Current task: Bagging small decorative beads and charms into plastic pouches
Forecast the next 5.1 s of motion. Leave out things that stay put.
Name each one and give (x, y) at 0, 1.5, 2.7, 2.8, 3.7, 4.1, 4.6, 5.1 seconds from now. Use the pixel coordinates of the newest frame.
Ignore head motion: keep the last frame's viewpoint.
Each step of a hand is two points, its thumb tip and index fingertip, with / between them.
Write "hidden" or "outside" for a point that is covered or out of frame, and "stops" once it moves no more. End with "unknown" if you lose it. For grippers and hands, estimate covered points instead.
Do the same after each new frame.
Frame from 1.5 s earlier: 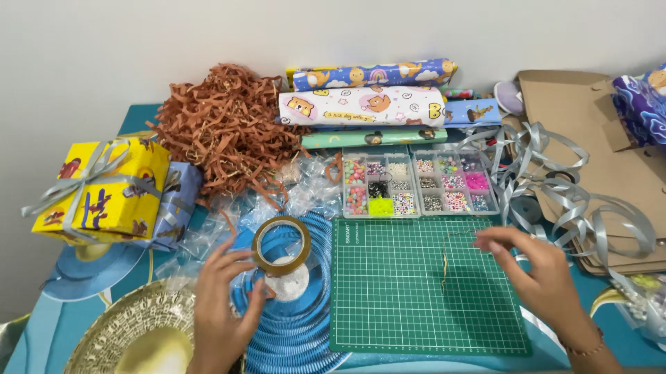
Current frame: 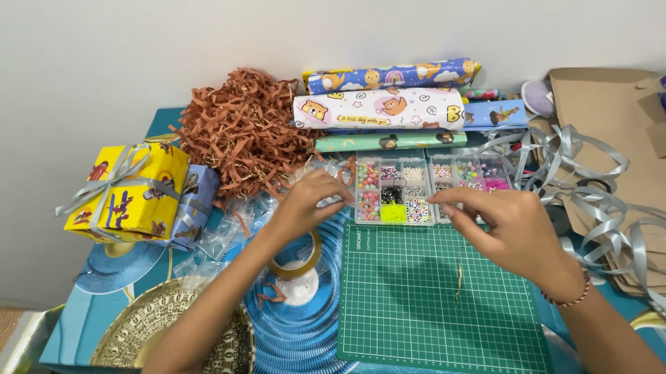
left hand: (348, 205)/(350, 201) (395, 309)/(404, 276) (403, 296)/(404, 279) (403, 302)/(405, 280) (402, 299)/(403, 279) (401, 295)/(406, 268) stops
right hand: (450, 213)/(433, 203) (404, 281)/(399, 284) (414, 282)/(410, 286) (403, 293)/(413, 293) (422, 296)/(411, 298) (422, 268)/(408, 238) (502, 191)/(504, 197) (505, 175)/(499, 180)

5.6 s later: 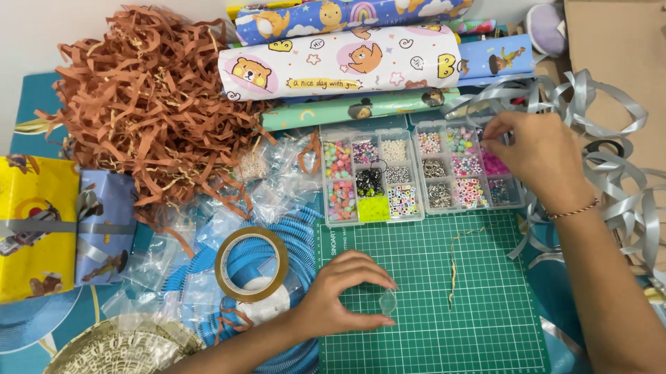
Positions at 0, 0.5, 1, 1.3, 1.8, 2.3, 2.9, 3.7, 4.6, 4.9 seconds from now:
small clear plastic pouch: (387, 302) (386, 287) (385, 292) (389, 297) (388, 294) (384, 287) (384, 290) stops
left hand: (394, 326)/(393, 289) (393, 311)/(388, 271) (393, 315)/(393, 279) (395, 320)/(395, 282) (396, 316)/(394, 277) stops
right hand: (490, 142)/(488, 139) (402, 293)/(392, 283) (454, 177)/(454, 175) (495, 144)/(498, 142) (483, 142)/(481, 138) (444, 228)/(441, 209) (474, 184)/(469, 175) (488, 134)/(491, 137) (414, 284)/(406, 269) (394, 299)/(388, 287)

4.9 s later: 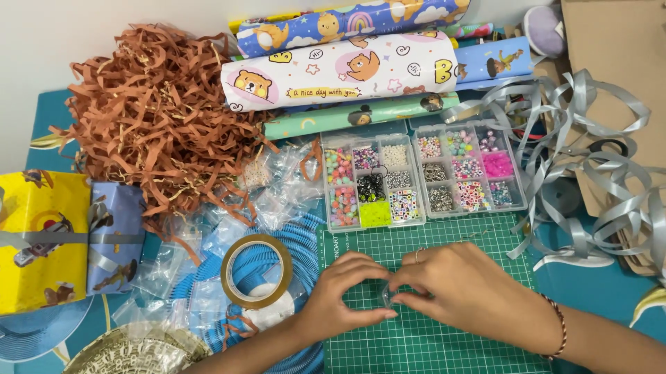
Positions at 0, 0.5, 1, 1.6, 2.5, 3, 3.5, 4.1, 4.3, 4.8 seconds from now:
small clear plastic pouch: (386, 296) (383, 302) (386, 300) (387, 298) (387, 298) (372, 275) (378, 281) (380, 277) (377, 278) (383, 287)
left hand: (396, 317)/(392, 278) (393, 317)/(392, 292) (394, 318)/(394, 287) (395, 316)/(395, 286) (395, 316)/(395, 287) (362, 262)/(368, 226) (373, 275)/(370, 230) (378, 280)/(379, 273) (378, 280)/(375, 276) (381, 283)/(381, 278)
right hand: (396, 301)/(390, 290) (518, 132)/(523, 136) (499, 138)/(488, 144) (495, 144)/(485, 149) (510, 137)/(497, 136) (466, 163)/(456, 169) (391, 270)/(392, 270) (393, 264)/(394, 264) (390, 266)/(391, 265) (386, 286)/(392, 286)

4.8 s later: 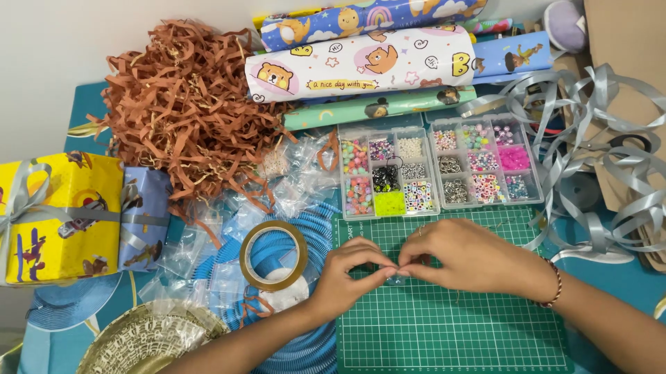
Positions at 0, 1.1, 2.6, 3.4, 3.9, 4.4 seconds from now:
small clear plastic pouch: (396, 276) (399, 256) hidden hidden (403, 248) (403, 248)
small clear plastic pouch: hidden hidden (406, 272) (414, 283) stops
left hand: (395, 272)/(395, 268) (288, 158)/(301, 149) (423, 281)/(417, 252) (425, 301)/(418, 270) (419, 290)/(419, 277) (424, 304)/(420, 271)
right hand: (400, 275)/(406, 276) (412, 247)/(406, 245) (414, 267)/(436, 279) (442, 291)/(424, 282) (442, 296)/(425, 289) (440, 299)/(422, 291)

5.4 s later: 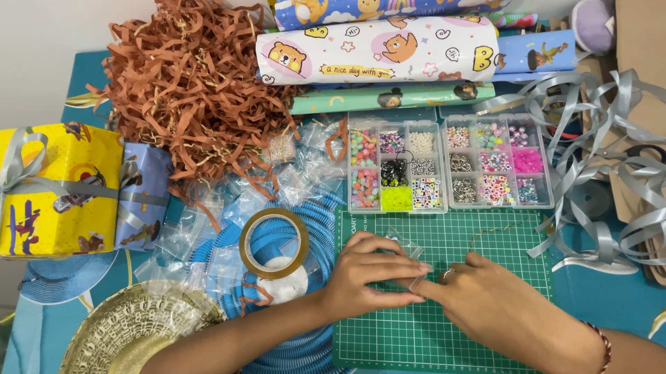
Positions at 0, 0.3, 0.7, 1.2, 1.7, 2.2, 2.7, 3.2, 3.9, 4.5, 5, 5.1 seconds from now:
small clear plastic pouch: (412, 283) (412, 284) (409, 286) (408, 285) (431, 292) (427, 295) (420, 296) (417, 292) stops
left hand: (422, 297)/(423, 270) (423, 294)/(425, 271) (424, 298)/(426, 271) (423, 303)/(426, 271) (408, 271)/(405, 277) (409, 271)/(401, 275) (429, 314)/(427, 276) (427, 311)/(424, 279) (423, 315)/(421, 275) (420, 307)/(420, 279) (418, 313)/(417, 283) (419, 313)/(418, 277)
right hand: (446, 299)/(423, 297) (445, 300)/(423, 295) (446, 297)/(424, 296) (433, 300)/(416, 292) (452, 330)/(413, 304) (447, 321)/(412, 303) (433, 310)/(436, 311) (442, 311)/(428, 304) (457, 306)/(419, 294) (444, 333)/(419, 304) (365, 181)/(377, 186) (362, 186)/(382, 193)

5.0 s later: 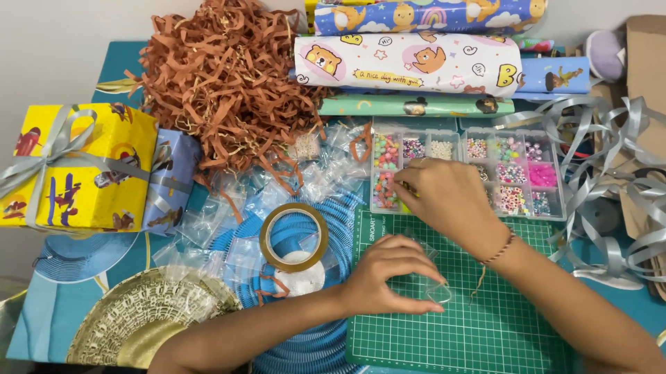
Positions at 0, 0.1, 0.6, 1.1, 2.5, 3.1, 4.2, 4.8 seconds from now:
small clear plastic pouch: (437, 293) (437, 289) (427, 257) (430, 257) (434, 282) (434, 283) (434, 279) (432, 269)
left hand: (441, 310)/(441, 281) (442, 310)/(443, 275) (437, 275)/(431, 243) (437, 276)/(433, 243) (440, 300)/(440, 271) (440, 303)/(442, 271) (440, 302)/(441, 269) (438, 292)/(434, 256)
right hand: (392, 182)/(402, 188) (386, 187)/(405, 196) (429, 206)/(429, 203) (475, 268)/(470, 277) (386, 174)/(390, 177) (379, 184)/(383, 179) (397, 193)/(382, 184) (444, 242)/(428, 235)

